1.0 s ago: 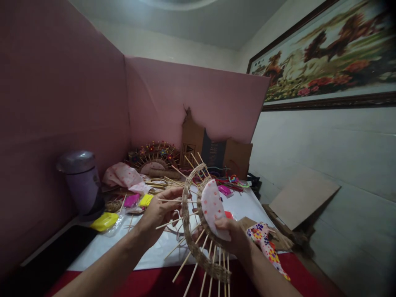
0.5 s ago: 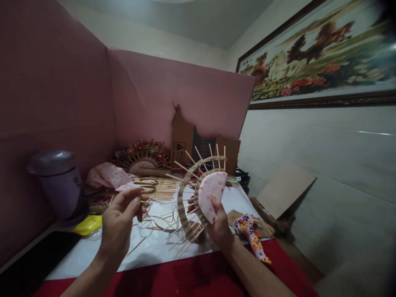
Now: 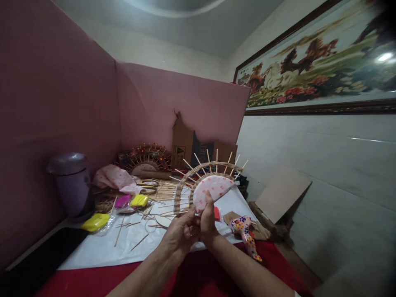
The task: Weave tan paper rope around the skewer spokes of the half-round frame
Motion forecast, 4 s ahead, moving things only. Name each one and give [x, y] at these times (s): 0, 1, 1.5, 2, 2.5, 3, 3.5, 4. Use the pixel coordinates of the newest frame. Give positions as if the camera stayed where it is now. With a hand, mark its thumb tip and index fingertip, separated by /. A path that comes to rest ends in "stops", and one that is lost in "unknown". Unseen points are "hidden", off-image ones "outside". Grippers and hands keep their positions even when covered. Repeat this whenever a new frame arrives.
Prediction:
half-round skewer frame with pink dotted center: [209, 186] [165, 190] [153, 198] [153, 204] [155, 208] [154, 211] [159, 201] [152, 193]
tan paper rope strand: [162, 221] [181, 216] [190, 213] [188, 212] [186, 211] [184, 209] [190, 209] [183, 210]
left hand: [197, 207]/[198, 214] [157, 188]/[161, 186] [136, 192]/[143, 185] [138, 202]/[148, 192] [146, 204]/[160, 198] [145, 208]/[155, 202] [159, 201]/[161, 197] [157, 196]/[160, 191]
right hand: [205, 194]/[192, 198] [169, 213]/[166, 215] [195, 208]/[191, 208] unknown

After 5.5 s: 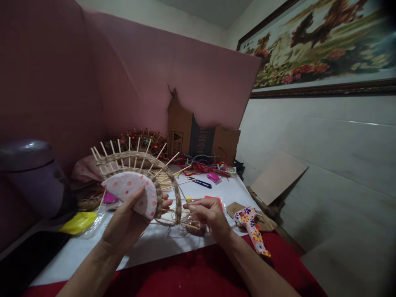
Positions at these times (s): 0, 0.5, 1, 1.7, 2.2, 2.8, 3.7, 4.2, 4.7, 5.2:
half-round skewer frame with pink dotted center: [140, 186] [131, 180] [129, 182] [133, 184] [124, 183] [122, 182] [136, 186] [138, 188] [146, 190] [155, 196]
tan paper rope strand: [186, 203] [187, 199] [182, 207] [179, 212] [178, 211] [176, 213] [187, 208] [188, 207] [187, 213] [189, 209]
left hand: [148, 191]/[155, 189] [149, 189]/[155, 186] [144, 188]/[148, 185] [138, 188]/[143, 185] [136, 186]/[139, 181] [137, 187]/[141, 181] [144, 190]/[144, 186] [145, 191]/[146, 188] [154, 196]/[156, 195] [159, 204]/[158, 199]
right hand: [189, 206]/[185, 208] [193, 205]/[188, 202] [189, 214]/[181, 208] [187, 218]/[179, 219] [191, 222]/[177, 214] [186, 223]/[175, 217] [191, 206]/[188, 209] [195, 206]/[194, 208] [193, 210]/[192, 212] [191, 209]/[192, 211]

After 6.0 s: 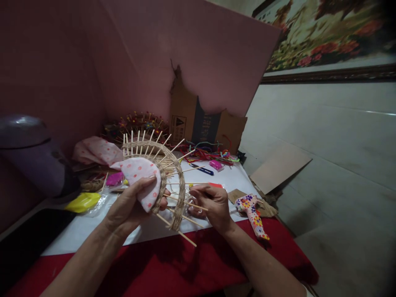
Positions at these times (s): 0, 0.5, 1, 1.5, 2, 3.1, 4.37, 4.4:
half-round skewer frame with pink dotted center: [152, 177] [156, 181] [156, 184] [158, 185] [160, 190] [159, 191] [165, 196] [165, 196]
tan paper rope strand: [189, 193] [193, 188] [192, 189] [193, 192] [192, 192] [203, 183] [200, 188] [200, 187]
left hand: [157, 181]/[158, 180] [159, 185]/[165, 182] [158, 186]/[159, 185] [160, 189]/[164, 191] [159, 188]/[165, 193] [158, 191]/[162, 204] [161, 200]/[160, 223] [162, 200]/[160, 223]
right hand: [192, 192]/[190, 193] [195, 187]/[194, 188] [199, 187]/[199, 190] [197, 189]/[200, 193] [195, 188]/[198, 195] [209, 182]/[209, 182] [199, 184]/[202, 190] [199, 184]/[202, 189]

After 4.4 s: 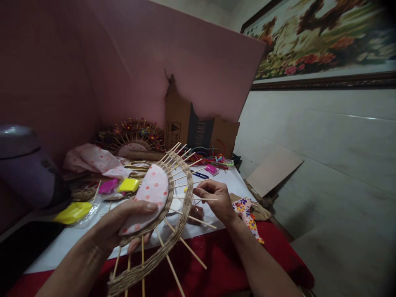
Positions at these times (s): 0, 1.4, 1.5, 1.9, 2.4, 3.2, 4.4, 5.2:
half-round skewer frame with pink dotted center: [158, 203] [162, 206] [162, 206] [164, 208] [165, 208] [162, 219] [157, 231] [153, 234]
tan paper rope strand: [194, 193] [210, 181] [211, 180] [202, 183] [203, 185] [198, 188] [205, 183] [207, 181]
left hand: [155, 208]/[153, 232] [154, 209]/[148, 237] [155, 211]/[147, 239] [158, 213]/[152, 238] [162, 210]/[164, 224] [161, 214]/[163, 210] [164, 213]/[164, 209] [162, 220]/[165, 200]
right hand: [193, 190]/[196, 195] [214, 173]/[216, 178] [215, 173]/[216, 178] [201, 180]/[203, 185] [200, 182]/[200, 187] [198, 185]/[198, 191] [207, 180]/[211, 184] [208, 178]/[211, 183]

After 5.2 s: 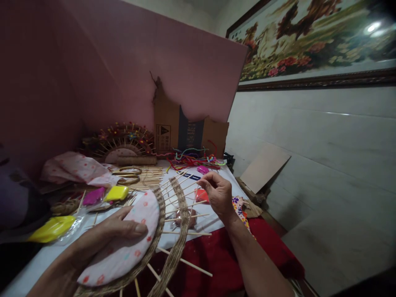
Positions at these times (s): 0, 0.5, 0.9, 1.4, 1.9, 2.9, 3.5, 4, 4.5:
half-round skewer frame with pink dotted center: [141, 244] [143, 244] [148, 245] [149, 244] [150, 235] [153, 228] [161, 213] [161, 207] [164, 204]
tan paper rope strand: [197, 183] [188, 191] [187, 192] [188, 194] [185, 197] [182, 200] hidden hidden hidden
left hand: [150, 229]/[155, 207] [148, 232]/[157, 204] [150, 237]/[160, 205] [157, 215]/[161, 204] [150, 206]/[156, 205] [147, 203]/[149, 202] [151, 201]/[138, 187] [178, 224]/[161, 192] [173, 230]/[183, 224]
right hand: [198, 180]/[202, 185] [187, 189]/[189, 194] [186, 191]/[187, 196] [185, 196]/[185, 199] [182, 195]/[181, 197] [183, 195]/[171, 200] [185, 194]/[178, 193] [186, 193]/[179, 191] [187, 192]/[182, 192]

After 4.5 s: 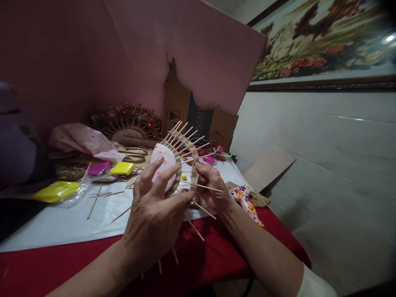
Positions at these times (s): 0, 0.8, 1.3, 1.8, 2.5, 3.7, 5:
half-round skewer frame with pink dotted center: [173, 173] [175, 171] [176, 175] [175, 182] [173, 186] [172, 197] [170, 201]
left hand: [182, 200]/[192, 193] [182, 200]/[194, 193] [155, 180]/[163, 161] [144, 170]/[143, 157] [170, 181]/[174, 183] [163, 176]/[171, 180] [158, 175]/[169, 178]
right hand: [197, 166]/[191, 166] [200, 164]/[194, 163] [202, 161]/[199, 162] [199, 165]/[192, 164] [197, 167]/[190, 166] [191, 171]/[184, 172] [190, 173]/[183, 174]

